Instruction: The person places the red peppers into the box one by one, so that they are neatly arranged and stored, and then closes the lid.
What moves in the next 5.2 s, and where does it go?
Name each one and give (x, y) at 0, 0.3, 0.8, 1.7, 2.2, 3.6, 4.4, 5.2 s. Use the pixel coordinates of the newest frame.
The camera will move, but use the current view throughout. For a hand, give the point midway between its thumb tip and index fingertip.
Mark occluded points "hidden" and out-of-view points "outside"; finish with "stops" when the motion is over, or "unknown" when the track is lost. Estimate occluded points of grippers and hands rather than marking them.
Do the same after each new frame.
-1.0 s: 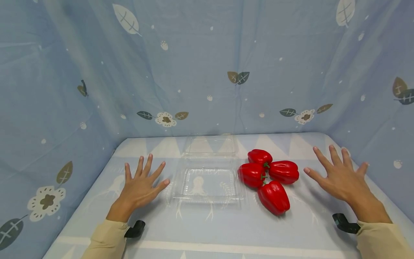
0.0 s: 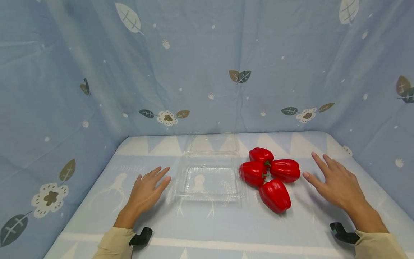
red bell pepper: (276, 196) (276, 196) (276, 196) (276, 196) (276, 196) (276, 191) (272, 179) (254, 163)
left hand: (167, 174) (170, 172) (173, 173) (177, 176) (181, 178) stops
right hand: (307, 165) (305, 167) (301, 171) (288, 177) (281, 179) (276, 181) (272, 170) (253, 159)

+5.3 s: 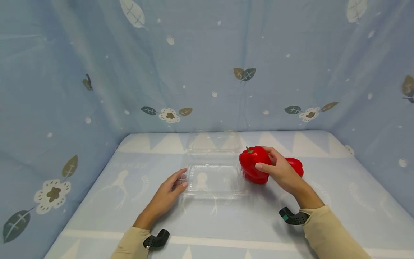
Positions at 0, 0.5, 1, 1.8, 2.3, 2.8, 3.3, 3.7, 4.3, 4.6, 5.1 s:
red bell pepper: (255, 162) (244, 156) (233, 151) (222, 154) (213, 160) (208, 165) (204, 167) (203, 167) stops
right hand: (255, 158) (243, 152) (234, 148) (222, 150) (212, 156) (206, 161) (202, 164) stops

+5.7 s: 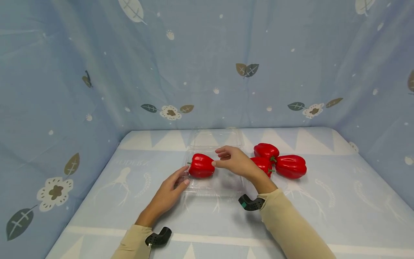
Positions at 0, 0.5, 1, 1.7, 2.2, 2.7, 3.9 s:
right hand: (212, 158) (228, 156) (250, 155) (280, 152) (302, 148) (306, 153) (297, 162)

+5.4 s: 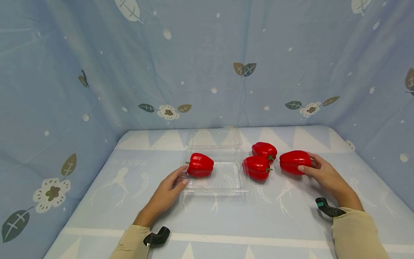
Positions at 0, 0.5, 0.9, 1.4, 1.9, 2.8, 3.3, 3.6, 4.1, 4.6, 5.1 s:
red bell pepper: (295, 163) (298, 163) (299, 157) (298, 156) (295, 156) (282, 155) (277, 149) (274, 148) (266, 146) (262, 143) (255, 144)
right hand: (300, 160) (301, 156) (303, 151) (301, 150) (297, 149) (283, 147) (278, 142) (274, 140) (267, 137) (263, 135) (256, 137)

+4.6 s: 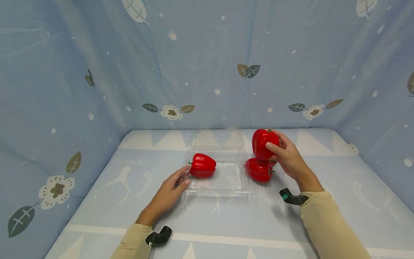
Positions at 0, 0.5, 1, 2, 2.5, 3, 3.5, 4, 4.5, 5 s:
red bell pepper: (265, 145) (258, 145) (250, 146) (238, 148) (231, 151) (228, 157) (228, 160) (228, 163) stops
right hand: (266, 137) (259, 138) (248, 140) (236, 142) (228, 147) (223, 155) (223, 159) (223, 162) stops

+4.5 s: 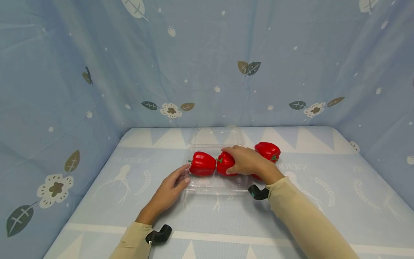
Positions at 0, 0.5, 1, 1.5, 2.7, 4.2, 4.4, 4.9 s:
red bell pepper: (257, 176) (257, 176) (257, 176) (257, 176) (257, 176) (259, 169) (260, 169) (265, 166)
right hand: (222, 162) (223, 162) (223, 162) (235, 150) (271, 158) (264, 169) (264, 168) (268, 162)

